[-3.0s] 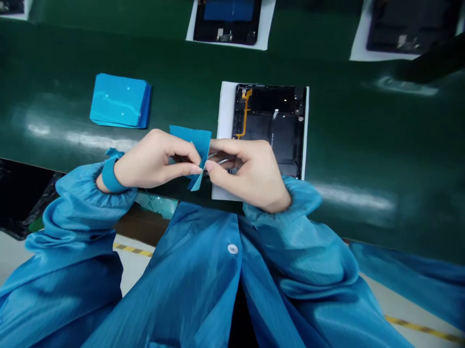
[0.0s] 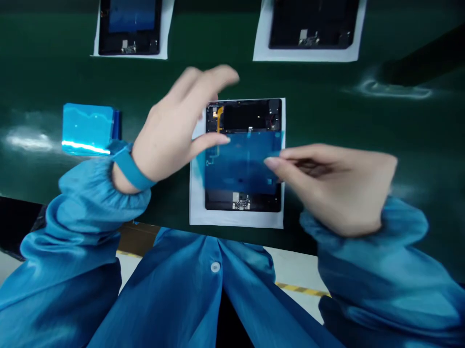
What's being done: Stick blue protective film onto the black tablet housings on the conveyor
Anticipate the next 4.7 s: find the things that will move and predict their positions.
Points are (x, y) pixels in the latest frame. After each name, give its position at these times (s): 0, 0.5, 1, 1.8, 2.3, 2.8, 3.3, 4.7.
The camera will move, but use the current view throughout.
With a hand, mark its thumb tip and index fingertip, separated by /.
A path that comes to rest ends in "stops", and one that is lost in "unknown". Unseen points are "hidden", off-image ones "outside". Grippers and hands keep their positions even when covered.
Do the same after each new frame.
blue protective film: (240, 162) (251, 155) (256, 157) (255, 158) (253, 158) (251, 159) (250, 158) (242, 158)
left hand: (226, 140)/(232, 121) (210, 189)/(209, 180) (214, 188)/(208, 181) (212, 188)/(207, 179) (212, 188)/(206, 179) (211, 188)/(207, 179) (212, 187)/(208, 179) (221, 156)/(235, 127)
right hand: (266, 164)/(270, 160) (266, 154)/(275, 152) (271, 150)/(280, 155) (271, 156)/(279, 154) (269, 157)/(277, 153) (271, 155)/(276, 150) (270, 153)/(273, 151) (244, 174)/(236, 165)

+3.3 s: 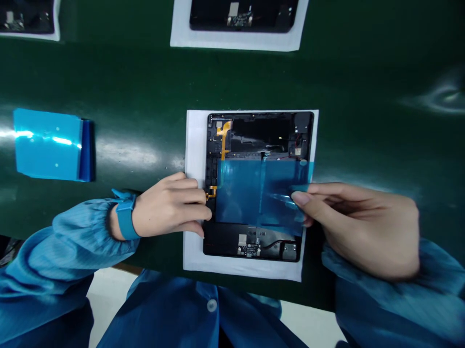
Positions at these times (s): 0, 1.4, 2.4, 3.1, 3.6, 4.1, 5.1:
black tablet housing on white sheet: (256, 186) (256, 186) (256, 186) (256, 186) (245, 192) (257, 200) (270, 163)
blue protective film: (262, 193) (253, 198) (255, 199) (255, 199) (246, 194) (260, 213) (277, 175)
left hand: (211, 234)/(206, 217) (225, 189)/(246, 154) unknown
right hand: (291, 194)/(295, 190) (255, 223)/(245, 206) (222, 246)/(228, 204) (275, 260)/(272, 223) (288, 210)/(293, 193) (288, 208)/(291, 174) (343, 203)/(308, 180)

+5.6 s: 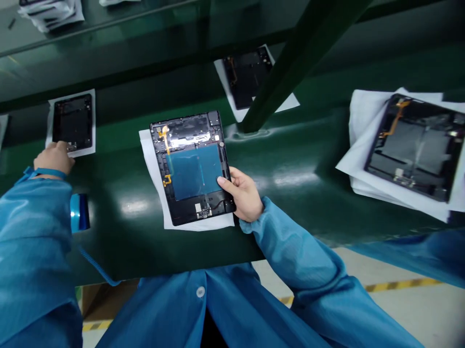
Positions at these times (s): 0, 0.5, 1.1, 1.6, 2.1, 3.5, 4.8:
black tablet housing on white sheet: (193, 168) (208, 169) (216, 169) (221, 168) (204, 182) (239, 187) (229, 188)
black tablet housing on white sheet: (73, 122) (67, 123) (68, 116) (131, 192) (142, 211) stops
blue protective film: (196, 172) (211, 172) (218, 171) (223, 172) (207, 184) (245, 188) (233, 187)
left hand: (94, 162)/(75, 149) (80, 155)/(75, 150) (80, 139)/(70, 137) (140, 220)/(150, 219) (161, 171)/(191, 174) (226, 192)/(222, 187) (227, 199)/(227, 182)
right hand: (217, 178)/(215, 171) (232, 178)/(230, 171) (238, 177)/(237, 172) (244, 179)/(242, 170) (236, 193)/(233, 180) (285, 210)/(291, 191) (251, 196)/(247, 181)

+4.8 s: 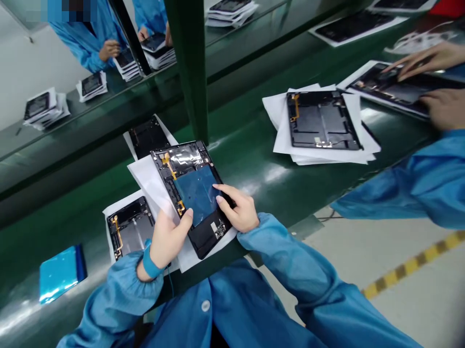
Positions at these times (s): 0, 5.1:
black tablet housing on white sheet: (196, 196) (21, 246)
blue protective film: (198, 194) (23, 243)
right hand: (219, 197)/(213, 187) (128, 256)/(114, 244)

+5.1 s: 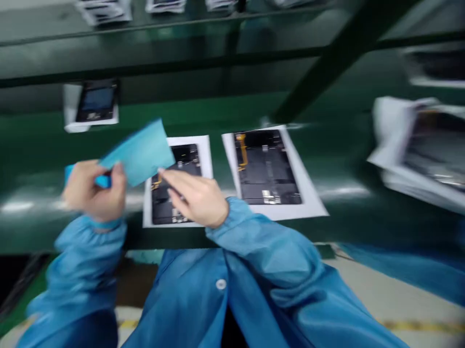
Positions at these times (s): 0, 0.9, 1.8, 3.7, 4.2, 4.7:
blue protective film: hidden (164, 187) (195, 172) (65, 298) (160, 217) (221, 143)
right hand: (171, 190)/(157, 173) (187, 193)/(180, 194) (205, 191)/(205, 198) (92, 305)/(101, 298) (146, 242)/(154, 231) (240, 151)/(243, 149)

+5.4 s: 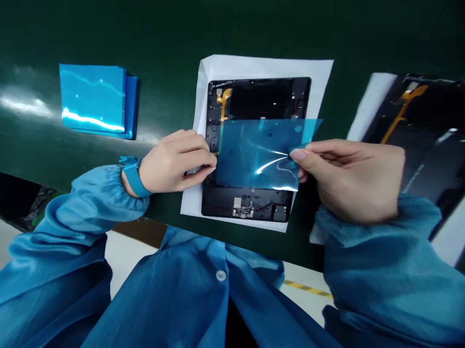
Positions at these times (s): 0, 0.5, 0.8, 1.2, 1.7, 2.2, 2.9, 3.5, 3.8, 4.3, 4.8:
blue protective film: (262, 155) (261, 157) (261, 157) (261, 157) (258, 157) (256, 157) (233, 159) (208, 160) stops
left hand: (210, 167)/(209, 166) (212, 174)/(209, 178) (212, 174)/(208, 177) (212, 174)/(208, 177) (210, 171)/(209, 173) (209, 172)/(210, 172) (219, 165)/(250, 156) (184, 186)/(188, 116) unknown

